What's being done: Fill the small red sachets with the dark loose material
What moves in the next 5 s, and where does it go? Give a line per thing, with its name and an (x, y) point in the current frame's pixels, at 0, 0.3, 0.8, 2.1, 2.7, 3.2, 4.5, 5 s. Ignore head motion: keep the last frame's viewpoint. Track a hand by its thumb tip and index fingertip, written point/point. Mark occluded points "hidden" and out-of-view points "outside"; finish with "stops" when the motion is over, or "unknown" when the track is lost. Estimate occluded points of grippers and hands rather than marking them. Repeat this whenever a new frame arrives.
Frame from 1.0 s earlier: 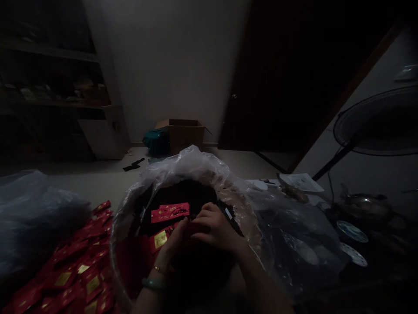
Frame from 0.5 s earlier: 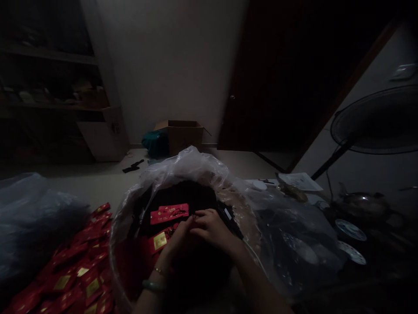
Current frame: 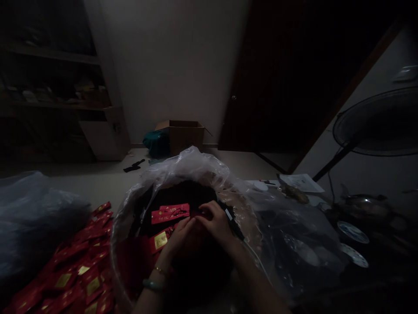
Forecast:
black corded handheld heat sealer: (232, 222) (232, 222) (232, 222) hidden (218, 216) (213, 218) (212, 217) (221, 210)
left hand: (196, 219)/(197, 220) (191, 215)/(193, 219) (195, 217)/(193, 230) (200, 224)/(198, 218) (203, 230)/(202, 227) (191, 214)/(203, 228) (192, 214)/(200, 223) (199, 222)/(200, 219)

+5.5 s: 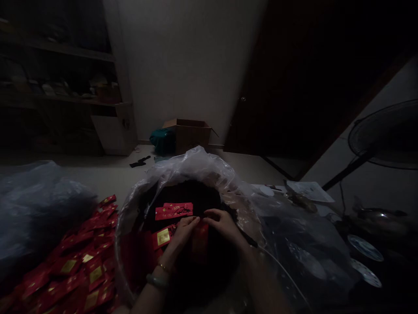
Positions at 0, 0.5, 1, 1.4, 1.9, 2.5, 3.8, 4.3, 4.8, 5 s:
red sachet with gold label: (200, 241) (219, 241) (180, 196) stops
red sachet with gold label: (160, 238) (160, 238) (123, 212) (206, 217) (200, 225) (200, 228) (204, 225) (206, 233) (207, 234) (208, 229)
left hand: (201, 218)/(200, 225) (179, 210)/(184, 205) (164, 211)/(166, 205) (193, 225)/(196, 223) (198, 221)/(202, 224) (196, 220)/(202, 218) unknown
right hand: (205, 218)/(204, 213) (216, 221)/(216, 222) (212, 211)/(209, 200) (212, 206)/(214, 199) (203, 216)/(200, 203) (205, 215)/(203, 208) (205, 223)/(200, 221) (201, 238)/(204, 237) (201, 242)/(204, 245) (205, 232)/(206, 238)

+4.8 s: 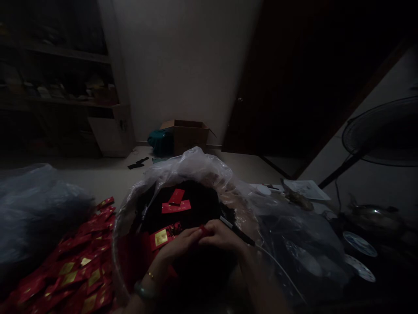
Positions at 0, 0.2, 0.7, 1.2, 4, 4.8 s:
right hand: (198, 242)/(201, 245) (202, 232)/(203, 238) (198, 243)/(204, 251) (196, 248)/(197, 256) unknown

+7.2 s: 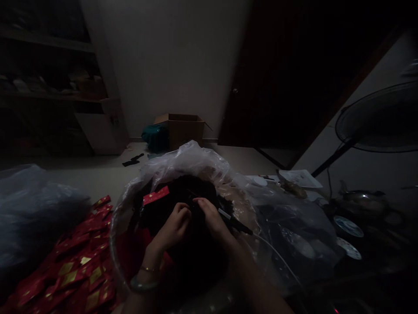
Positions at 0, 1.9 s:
red sachet with gold label: (187, 218) (196, 231)
left hand: (188, 218)/(192, 219) (194, 213)/(204, 231)
right hand: (198, 200)/(194, 200) (194, 215)/(202, 224)

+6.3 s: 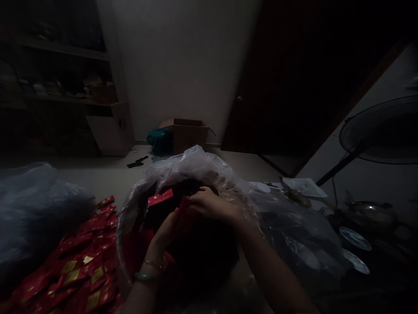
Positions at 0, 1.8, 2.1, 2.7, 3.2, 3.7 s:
red sachet with gold label: (184, 219) (191, 224) (192, 225) (197, 235) stops
black corded handheld heat sealer: hidden (231, 220) (232, 213) (214, 219) (215, 214) (215, 215)
right hand: (191, 208)/(186, 212) (224, 225)/(221, 211) (228, 217)/(225, 211) (207, 222)/(201, 214) (209, 215)/(205, 209) (206, 216)/(202, 208)

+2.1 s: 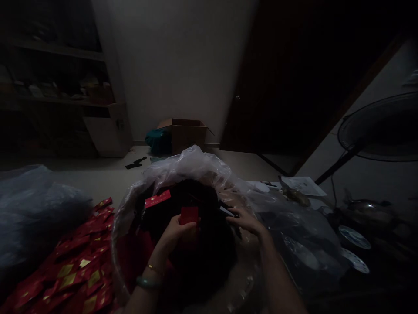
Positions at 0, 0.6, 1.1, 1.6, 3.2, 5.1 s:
red sachet with gold label: (189, 227) (194, 237) (193, 238) (194, 239) (195, 235) (173, 225)
black corded handheld heat sealer: (230, 214) (212, 221) (213, 215) (213, 217) (220, 213) hidden
left hand: (198, 223)/(197, 218) (207, 236)/(206, 230) (194, 212)/(203, 228) (197, 214)/(201, 228) (197, 214)/(201, 223) (188, 216)/(191, 215)
right hand: (226, 218)/(223, 212) (204, 224)/(199, 215) (206, 217)/(202, 211) (203, 217)/(200, 210) (213, 210)/(209, 205) (187, 191)/(184, 190)

